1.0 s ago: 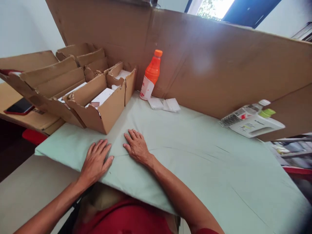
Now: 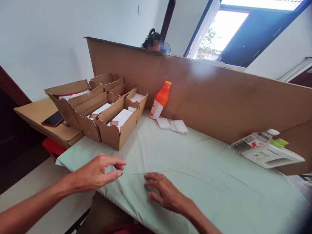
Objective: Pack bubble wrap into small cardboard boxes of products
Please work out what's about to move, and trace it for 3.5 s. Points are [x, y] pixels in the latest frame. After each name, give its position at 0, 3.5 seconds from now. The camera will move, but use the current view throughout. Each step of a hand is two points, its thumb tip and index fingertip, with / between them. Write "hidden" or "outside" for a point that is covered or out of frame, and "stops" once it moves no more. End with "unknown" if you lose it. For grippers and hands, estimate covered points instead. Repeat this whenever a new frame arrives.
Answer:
left hand: [121, 165]/[125, 163] [173, 88]/[175, 86]
right hand: [149, 188]/[143, 179] [192, 109]/[195, 100]

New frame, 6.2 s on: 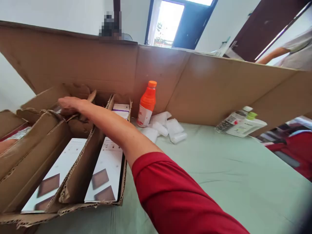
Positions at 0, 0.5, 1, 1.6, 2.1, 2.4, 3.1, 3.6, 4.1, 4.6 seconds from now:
cardboard box with white product carton: [105, 168] [105, 168] [105, 168] [105, 168] [105, 168] [111, 167] [154, 191] [185, 162] [174, 161] [175, 158]
narrow bubble wrap strip: hidden [174, 101] [182, 138] [181, 141] [182, 139] [185, 139] [199, 146] [215, 157] [234, 169] [255, 184]
small folded bubble wrap piece: hidden hidden [187, 113] [165, 132] [166, 131] [166, 131] [166, 131] hidden hidden hidden
right hand: [65, 109]/[67, 108] [171, 113]/[170, 108] [182, 131]/[178, 128] [181, 140]/[177, 136] [185, 137]/[180, 134] [188, 138]/[183, 135] [216, 221]/[202, 202] [225, 191]/[215, 183] [198, 148]/[195, 148] [269, 207]/[263, 200]

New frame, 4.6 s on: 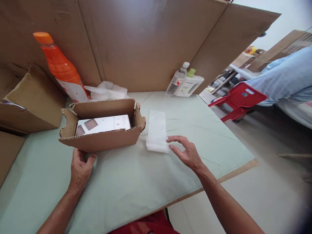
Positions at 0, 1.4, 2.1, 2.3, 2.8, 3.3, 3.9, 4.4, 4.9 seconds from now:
cardboard box with white product carton: [103, 127] [105, 109] stops
narrow bubble wrap strip: [157, 131] [155, 137] [154, 135] [152, 142] [136, 179] [131, 181] [126, 167] [122, 163] [123, 166]
left hand: [95, 154]/[87, 148] [92, 153]/[85, 138] [99, 175]/[99, 159] [102, 191]/[104, 174] [116, 213]/[126, 203] [123, 233]/[135, 224] [121, 187]/[121, 167] [118, 187]/[121, 173] [115, 187]/[118, 173]
right hand: [168, 145]/[166, 141] [147, 134]/[145, 127] [156, 152]/[154, 147] [153, 165]/[149, 156] [144, 206]/[137, 191] [125, 172]/[120, 160] [140, 204]/[134, 193] [138, 187]/[132, 181] [136, 185]/[130, 178]

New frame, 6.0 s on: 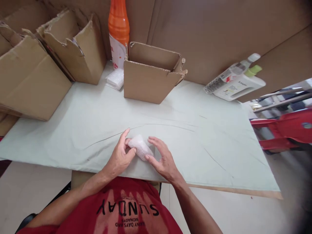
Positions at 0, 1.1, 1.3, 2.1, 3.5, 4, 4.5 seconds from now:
cardboard box with white product carton: [153, 74] [153, 110] [151, 111] [147, 111] [213, 138] [281, 129] [263, 105]
narrow bubble wrap strip: [140, 147] [235, 121] [221, 98] [175, 117] [228, 158] hidden hidden
left hand: [134, 148]/[130, 130] [145, 124]/[150, 132] [145, 130]/[151, 138] [143, 125]/[150, 132] [172, 132]/[168, 130] [176, 153]/[185, 145] [171, 158]/[180, 154]
right hand: [145, 155]/[146, 141] [232, 124]/[254, 114] [224, 102]/[247, 95] [171, 116]/[178, 126] unknown

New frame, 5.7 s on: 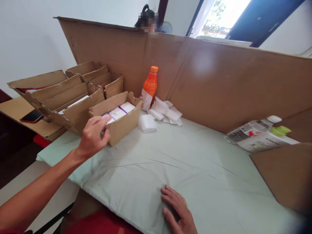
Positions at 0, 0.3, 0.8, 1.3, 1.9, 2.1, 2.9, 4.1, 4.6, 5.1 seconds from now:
cardboard box with purple-edged packs: [117, 117] [108, 145] [140, 148] [159, 139] [161, 144] [158, 141] [147, 134] [158, 138] stops
wide bubble wrap sheet: [166, 109] [166, 109] [166, 109] [166, 109] [169, 102] [182, 105] [195, 152] [152, 184] [146, 182] [148, 181]
left hand: [106, 128]/[111, 116] [83, 168]/[56, 148] [119, 161]/[112, 148] [138, 146]/[134, 137] [138, 148]/[132, 135] [137, 146]/[132, 136] [137, 149]/[130, 139] [134, 171]/[136, 156] [135, 174]/[139, 173] [131, 171]/[131, 171]
right hand: [167, 207]/[162, 195] [153, 170]/[153, 155] [160, 177]/[161, 165] [177, 166]/[175, 160] [172, 104]/[170, 99] [195, 116]/[199, 108] [213, 164]/[214, 163] [181, 191]/[183, 179] [157, 190]/[154, 181] [169, 185]/[168, 183]

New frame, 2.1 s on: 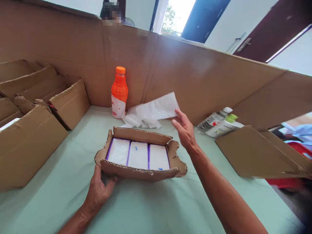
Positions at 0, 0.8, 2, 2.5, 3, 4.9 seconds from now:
cardboard box with purple-edged packs: [139, 157] [124, 150] [138, 163] stops
wide bubble wrap sheet: [157, 108] [176, 151] [141, 214] [134, 210] [136, 208] [183, 176]
left hand: [114, 172]/[107, 157] [115, 176]/[104, 164] [114, 215]/[116, 187] [118, 212]/[123, 206] [111, 214]/[111, 211] [101, 170]/[105, 156]
right hand: [171, 120]/[173, 110] [193, 161]/[193, 159] [174, 215]/[173, 195] [148, 222]/[143, 209] [160, 208]/[158, 204] [201, 164]/[189, 164]

